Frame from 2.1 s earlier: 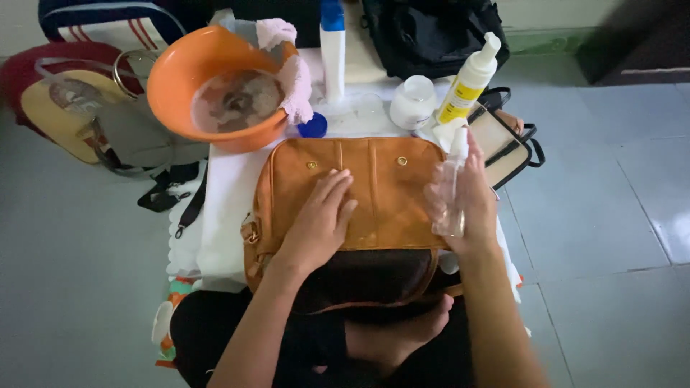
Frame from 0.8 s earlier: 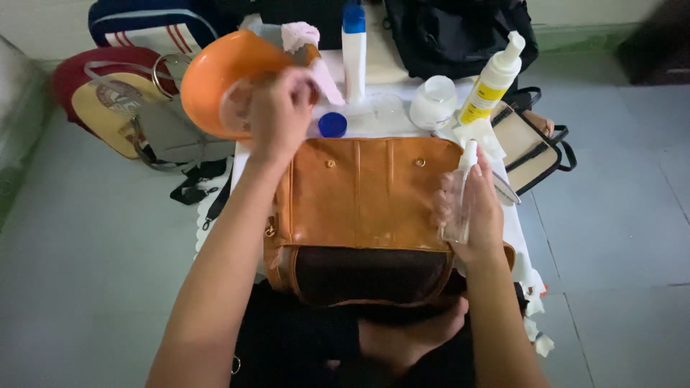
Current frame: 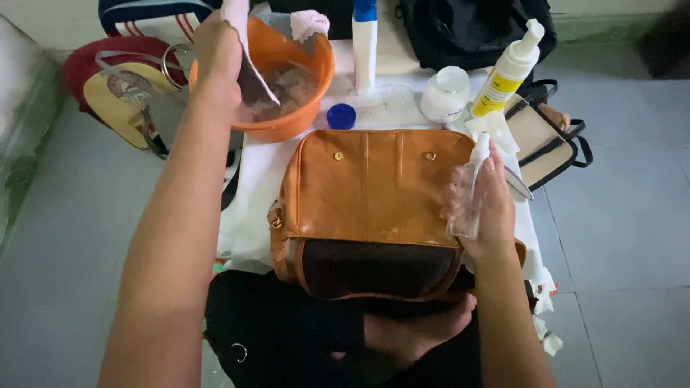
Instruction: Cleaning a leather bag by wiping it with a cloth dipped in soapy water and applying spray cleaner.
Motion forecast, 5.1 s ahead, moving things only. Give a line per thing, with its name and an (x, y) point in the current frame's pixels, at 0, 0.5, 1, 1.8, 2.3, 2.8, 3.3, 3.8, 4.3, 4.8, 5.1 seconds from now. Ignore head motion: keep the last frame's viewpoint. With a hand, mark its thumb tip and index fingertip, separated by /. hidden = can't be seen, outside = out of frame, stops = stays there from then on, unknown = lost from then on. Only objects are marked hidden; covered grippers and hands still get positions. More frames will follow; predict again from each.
pink and grey cloth: (246, 52) (267, 38) (268, 72) hidden hidden hidden hidden hidden hidden hidden hidden
left hand: (229, 13)/(246, 17) (253, 67)/(271, 26) (285, 87)/(266, 74) (292, 57)/(259, 67) (276, 42)/(258, 64) (268, 37)/(262, 48) (268, 22)/(258, 47) (249, 10)/(253, 49) (254, 23)/(252, 52) (255, 35)/(255, 52) (249, 49)/(246, 43)

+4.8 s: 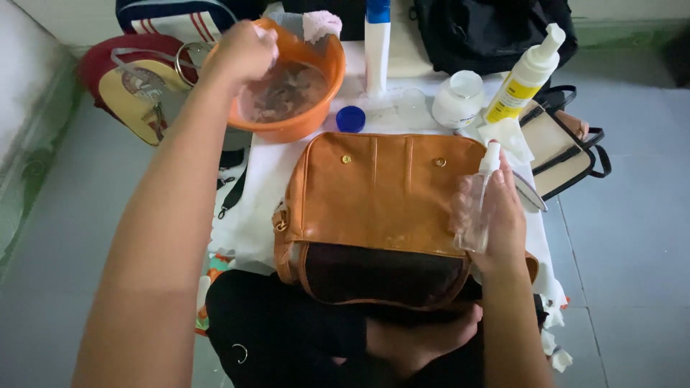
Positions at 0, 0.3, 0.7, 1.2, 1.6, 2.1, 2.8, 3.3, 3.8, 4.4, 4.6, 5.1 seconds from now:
small clear spray bottle: (478, 205) (482, 203) (481, 204) (479, 209) (460, 219) (413, 194) (423, 194) (452, 247) (478, 202) (519, 170) (508, 182) (493, 217)
pink and grey cloth: hidden hidden (244, 43) (328, 155) (309, 192) (283, 182) (285, 183) (286, 186) (287, 180) (289, 185) stops
left hand: (269, 33)/(268, 49) (262, 47)/(260, 40) (263, 43)/(250, 36) (330, 151)/(339, 144) (323, 187)/(315, 175) (288, 176)/(277, 167) (293, 178)/(283, 170) (294, 179)/(283, 171) (293, 180)/(285, 170) (290, 184)/(284, 172) (291, 186)/(284, 174) (292, 187)/(285, 177)
right hand: (498, 174)/(494, 143) (500, 173)/(496, 143) (501, 173)/(496, 143) (498, 182)/(497, 148) (451, 215)/(472, 152) (401, 199)/(377, 159) (387, 194)/(388, 140) (454, 209)/(413, 203) (476, 183)/(482, 152) (485, 187)/(581, 82) (475, 198)/(532, 111) (468, 230)/(492, 173)

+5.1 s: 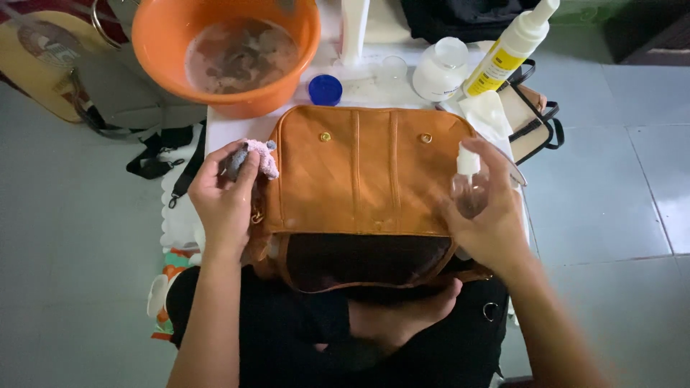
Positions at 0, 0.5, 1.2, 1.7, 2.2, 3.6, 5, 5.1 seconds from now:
small clear spray bottle: (469, 185) (493, 194) (470, 221) (469, 232) (381, 193) (425, 156) (452, 126) (452, 91)
right hand: (444, 198)/(470, 140) (467, 206)/(498, 153) (449, 233)/(468, 184) (446, 244)/(463, 199) (376, 204)/(377, 157) (429, 142)/(408, 129) (443, 130)/(468, 74) (432, 89)/(478, 31)

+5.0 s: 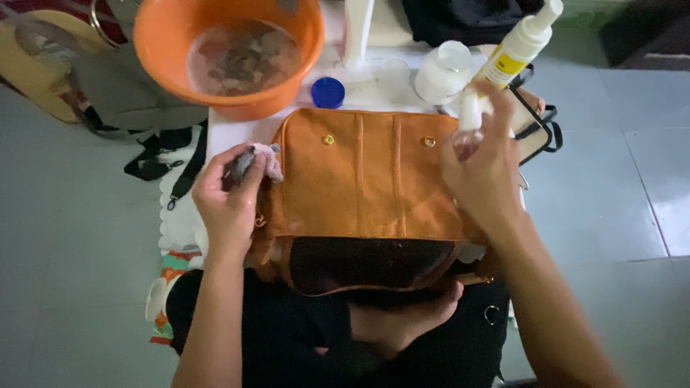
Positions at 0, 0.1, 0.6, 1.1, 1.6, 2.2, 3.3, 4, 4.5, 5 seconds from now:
small clear spray bottle: (467, 135) (469, 99) (372, 56) (375, 67) (375, 76) stops
pink and grey cloth: (257, 162) (258, 164) (259, 160) (259, 159) (260, 161) (420, 236) (445, 249) (451, 284) (448, 272) (491, 276)
left hand: (262, 161)/(252, 149) (263, 162)/(252, 149) (265, 161)/(255, 148) (267, 157)/(255, 147) (272, 157)/(258, 147) (418, 256)/(424, 234) (445, 251)/(441, 241) (458, 293)/(450, 278) (490, 324)/(503, 291) (528, 387)/(508, 364)
right hand: (454, 136)/(481, 82) (444, 96)/(493, 39) (359, 65)/(385, 8) (360, 87)/(382, 62) (390, 97)/(401, 68) (436, 232)/(406, 206) (485, 241)/(504, 254) (471, 293)/(490, 255) (467, 379)/(454, 365) (535, 323)/(504, 286)

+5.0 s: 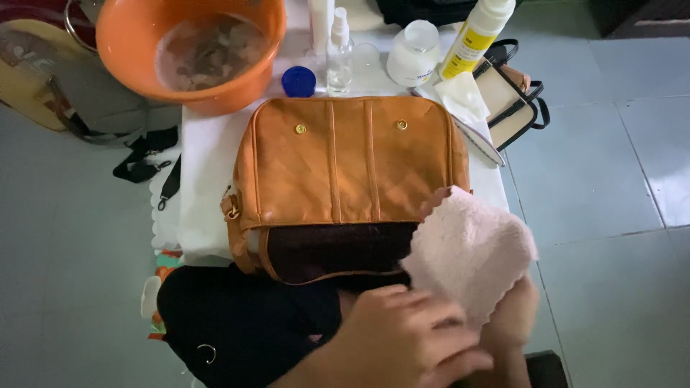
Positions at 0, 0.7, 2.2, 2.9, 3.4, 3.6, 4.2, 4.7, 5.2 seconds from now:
pink and grey cloth: (469, 253) (552, 143) (337, 175) (335, 214) (366, 202) (395, 193) (421, 204) (373, 220) (365, 218)
left hand: (485, 357)/(471, 336) (250, 149)/(240, 128) (249, 162)/(254, 137) stops
right hand: (512, 297)/(482, 263) (572, 163)/(559, 130) (321, 209)/(309, 169) (344, 258)/(336, 202) (366, 248)/(345, 202) (409, 222)/(386, 187) (436, 196)/(423, 181) (380, 219)/(376, 209) (369, 224)/(373, 211)

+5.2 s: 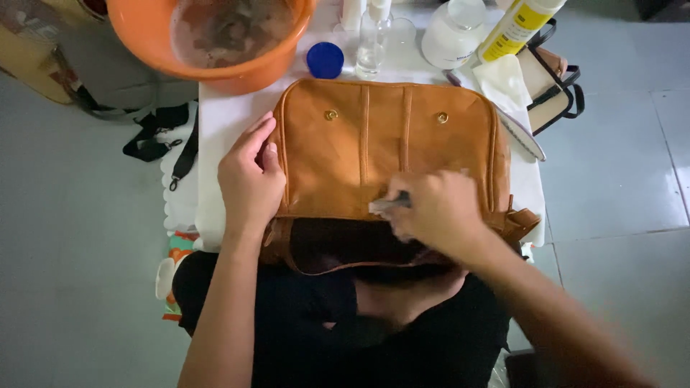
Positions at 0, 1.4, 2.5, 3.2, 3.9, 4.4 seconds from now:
pink and grey cloth: (392, 208) (411, 214) (440, 206) (388, 205) (399, 210) (386, 206)
right hand: (396, 214)/(401, 201) (403, 209)/(415, 206) (437, 205)/(445, 194) (393, 215)/(396, 201) (398, 217)/(401, 203) (392, 213)/(400, 202)

